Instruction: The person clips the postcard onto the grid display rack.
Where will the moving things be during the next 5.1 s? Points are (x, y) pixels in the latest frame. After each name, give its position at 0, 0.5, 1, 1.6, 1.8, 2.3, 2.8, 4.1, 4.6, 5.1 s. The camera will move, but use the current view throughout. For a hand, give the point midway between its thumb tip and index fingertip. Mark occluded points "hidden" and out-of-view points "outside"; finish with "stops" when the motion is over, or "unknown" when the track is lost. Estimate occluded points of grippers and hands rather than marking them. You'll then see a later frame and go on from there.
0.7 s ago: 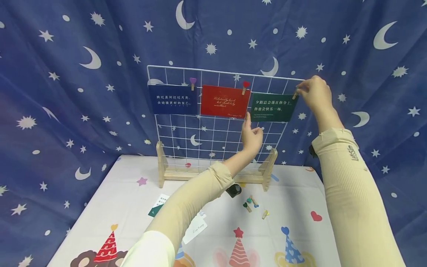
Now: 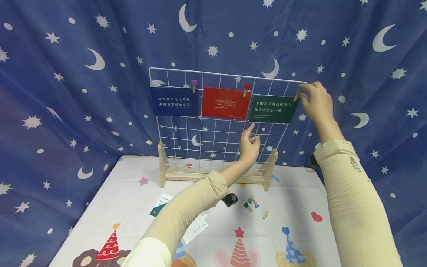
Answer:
left hand: (255, 130) (250, 138) (246, 145) (230, 146) (225, 145) (213, 147) (201, 151) (181, 167) (177, 181) (169, 190)
right hand: (300, 89) (302, 93) (299, 102) (285, 119) (280, 124) (279, 135) (278, 150) (268, 173) (264, 184) (262, 190)

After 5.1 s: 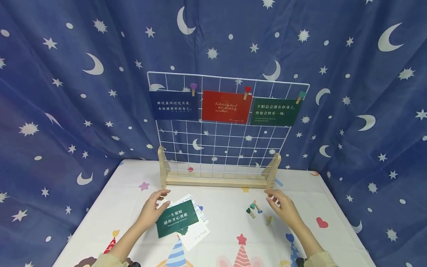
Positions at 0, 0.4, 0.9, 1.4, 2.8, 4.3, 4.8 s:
green postcard with bold centered white text: (177, 217) (177, 217) (177, 217) (177, 217) (174, 220) (170, 209) (170, 202)
left hand: (169, 196) (163, 203) (161, 206) (168, 213) (168, 219) (158, 211) (162, 205)
right hand: (265, 195) (266, 198) (268, 203) (268, 204) (265, 205) (270, 215) (270, 216)

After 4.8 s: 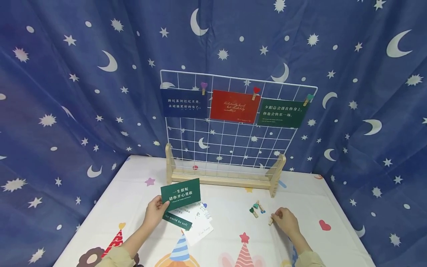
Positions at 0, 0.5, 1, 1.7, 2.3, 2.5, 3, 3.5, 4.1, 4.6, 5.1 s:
green postcard with bold centered white text: (181, 194) (186, 186) (190, 181) (192, 177) (193, 174) (193, 173) (190, 170) (188, 167) (187, 162) (185, 157) (183, 152)
wooden clip with yellow heart: (271, 221) (271, 221) (272, 217) (275, 212) (267, 201) (262, 200) (251, 197) (245, 191) (239, 185) (234, 174) (223, 164)
left hand: (168, 201) (173, 191) (177, 185) (179, 181) (180, 180) (179, 178) (176, 174) (175, 171) (173, 167) (170, 163) (168, 156)
right hand: (273, 217) (272, 218) (274, 213) (272, 208) (263, 199) (261, 198) (251, 198) (246, 192) (240, 186) (232, 175) (223, 163)

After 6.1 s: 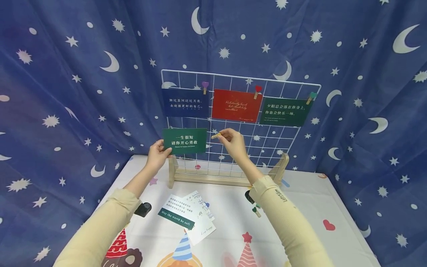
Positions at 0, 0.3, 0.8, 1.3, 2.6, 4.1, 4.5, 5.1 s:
green postcard with bold centered white text: (185, 141) (187, 140) (188, 138) (189, 136) (190, 132) (191, 134) stops
wooden clip with yellow heart: (217, 136) (214, 132) (214, 129) (215, 128) (212, 127) stops
left hand: (170, 145) (172, 144) (173, 141) (175, 139) (174, 132) stops
right hand: (218, 135) (216, 132) (216, 128) stops

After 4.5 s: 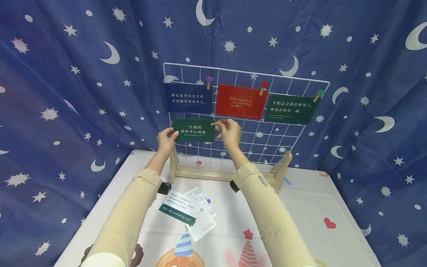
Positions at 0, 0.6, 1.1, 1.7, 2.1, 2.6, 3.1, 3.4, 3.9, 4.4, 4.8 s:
left hand: (178, 130) (177, 130) (178, 128) (176, 127) (173, 127) (171, 128) (171, 130) (169, 135) (170, 139) (172, 147) (173, 154)
right hand: (219, 121) (219, 122) (219, 120) (219, 118) (219, 118) (221, 120) (224, 126) (225, 130) (227, 136) (235, 146) (243, 155)

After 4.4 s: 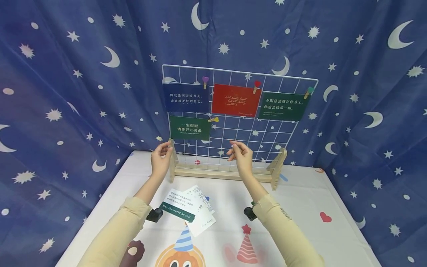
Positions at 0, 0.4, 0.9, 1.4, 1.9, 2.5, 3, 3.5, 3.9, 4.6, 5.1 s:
left hand: (171, 145) (172, 152) (170, 162) (166, 172) (161, 180) (167, 184) (172, 190) (174, 196) (174, 198) stops
right hand: (231, 143) (240, 151) (251, 162) (258, 175) (261, 188) (269, 197) (276, 199) (277, 198) (275, 199) (269, 200) (267, 202)

